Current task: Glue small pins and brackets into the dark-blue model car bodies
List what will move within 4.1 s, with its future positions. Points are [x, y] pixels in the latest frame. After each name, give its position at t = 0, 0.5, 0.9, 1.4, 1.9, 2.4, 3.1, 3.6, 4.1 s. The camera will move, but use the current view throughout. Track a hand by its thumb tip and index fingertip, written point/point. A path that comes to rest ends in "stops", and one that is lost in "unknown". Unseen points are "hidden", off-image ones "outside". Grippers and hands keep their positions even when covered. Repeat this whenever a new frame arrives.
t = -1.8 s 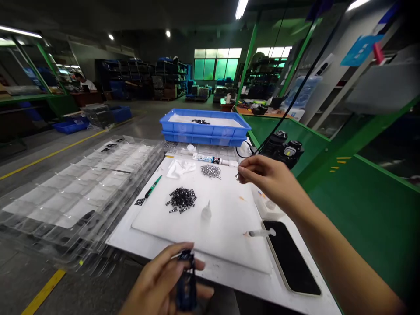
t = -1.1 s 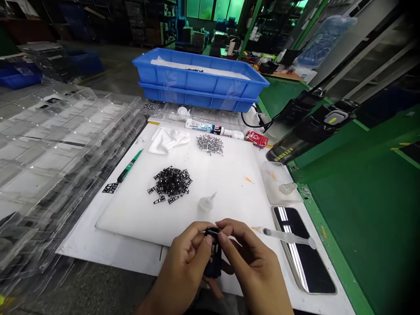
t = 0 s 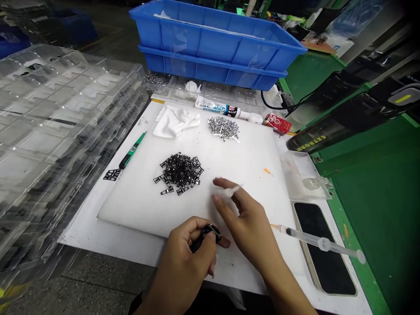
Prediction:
dark-blue model car body: [205, 238] [200, 241] [202, 242] stops
white glue bottle with long nozzle: [224, 194] [276, 233] [264, 236] [262, 237] [263, 237] [273, 240] [267, 243] [278, 246] [266, 240]
left hand: [220, 228]/[222, 237] [214, 232]/[217, 244] [215, 231]/[219, 241] [213, 234]/[221, 247] [214, 233]/[220, 247] [212, 231]/[219, 244] stops
right hand: [219, 197]/[221, 180] [262, 209]/[271, 229] [254, 216]/[258, 240] [250, 215]/[261, 245] [250, 213]/[262, 244] [259, 215]/[274, 248] [253, 220]/[263, 254] [265, 221]/[279, 258] [253, 219]/[264, 250]

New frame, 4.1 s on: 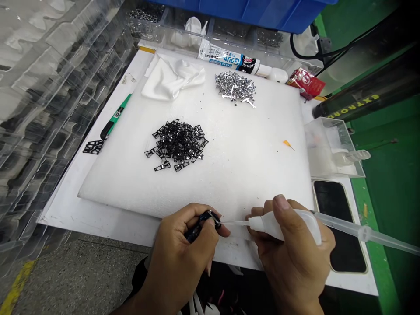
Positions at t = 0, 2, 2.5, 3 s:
white glue bottle with long nozzle: [285, 225] [252, 160] stops
thin metal rod: [379, 144] hidden hidden [271, 222]

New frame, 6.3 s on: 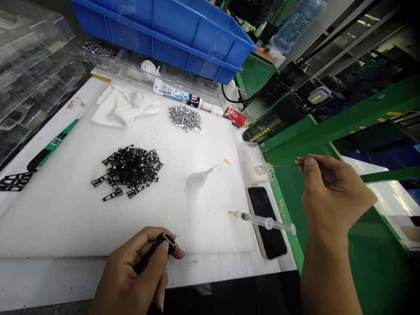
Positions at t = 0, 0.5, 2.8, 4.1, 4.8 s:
dark-blue model car body: [156, 252] [157, 251] [180, 249] stops
thin metal rod: [287, 165] [271, 166] stops
clear syringe with orange tip: [264, 221] [264, 221] hidden [230, 235] [230, 260]
left hand: [175, 233]/[177, 247] [175, 233]/[176, 247] [172, 235]/[180, 211] stops
right hand: [319, 160]/[315, 156] [192, 256]/[189, 247] unknown

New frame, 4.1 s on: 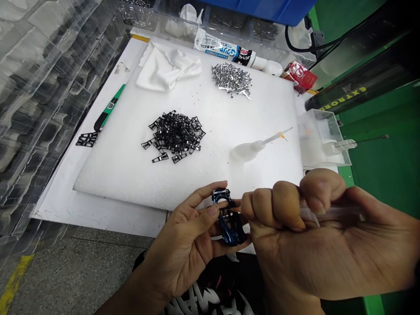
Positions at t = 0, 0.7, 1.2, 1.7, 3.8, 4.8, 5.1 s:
dark-blue model car body: [228, 217] [228, 216] [227, 213] [229, 215] [228, 216] [240, 248] [236, 241]
clear syringe with orange tip: [318, 214] [328, 243] [334, 236] [339, 231] [329, 186] stops
left hand: [221, 204]/[224, 182] [220, 202]/[224, 181] [221, 201]/[221, 180] [221, 205]/[224, 179] [221, 203]/[223, 180] [220, 224]/[230, 193] [217, 220]/[227, 188]
right hand: [364, 180]/[322, 214] [387, 211]/[328, 242] unknown

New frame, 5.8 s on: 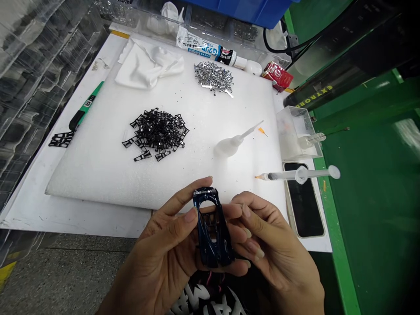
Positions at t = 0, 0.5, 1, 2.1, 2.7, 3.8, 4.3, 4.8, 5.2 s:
dark-blue model car body: [213, 227] [217, 231] [214, 234] [203, 216] [199, 215] [202, 223] [206, 229] [198, 233] [193, 197]
small black bracket: hidden hidden hidden hidden hidden hidden [164, 156] [237, 169] [235, 193]
left hand: [195, 208]/[210, 179] [198, 208]/[220, 182] [197, 210]/[216, 180] [187, 205]/[197, 174] [197, 205]/[206, 181] [206, 210]/[221, 194] [212, 221]/[225, 210] [198, 216]/[215, 200] [198, 204]/[197, 176]
right hand: [237, 205]/[233, 212] [241, 216]/[238, 217] [236, 213]/[240, 217] [234, 206]/[223, 205] [228, 201]/[228, 206] [205, 168]/[210, 189] [178, 156]/[176, 159] [238, 180]/[237, 181] [242, 202]/[242, 199]

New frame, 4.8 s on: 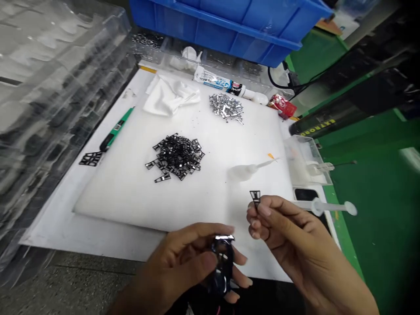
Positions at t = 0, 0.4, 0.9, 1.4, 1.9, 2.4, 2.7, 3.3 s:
dark-blue model car body: [222, 265] [216, 226] [218, 215] [223, 220] [216, 219] [213, 216] stops
small black bracket: [256, 199] [254, 223] [249, 242] [251, 260] [246, 252] [244, 246] stops
left hand: [221, 247]/[236, 230] [222, 234]/[218, 204] [243, 230]/[248, 237] [249, 238]/[253, 257] [244, 235]/[247, 252] stops
right hand: [258, 211]/[256, 211] [262, 233]/[263, 231] [253, 244]/[254, 250] [281, 216]/[303, 254] [280, 226]/[272, 254] [238, 267]/[241, 276] [246, 260]/[238, 268] [246, 249]/[246, 272]

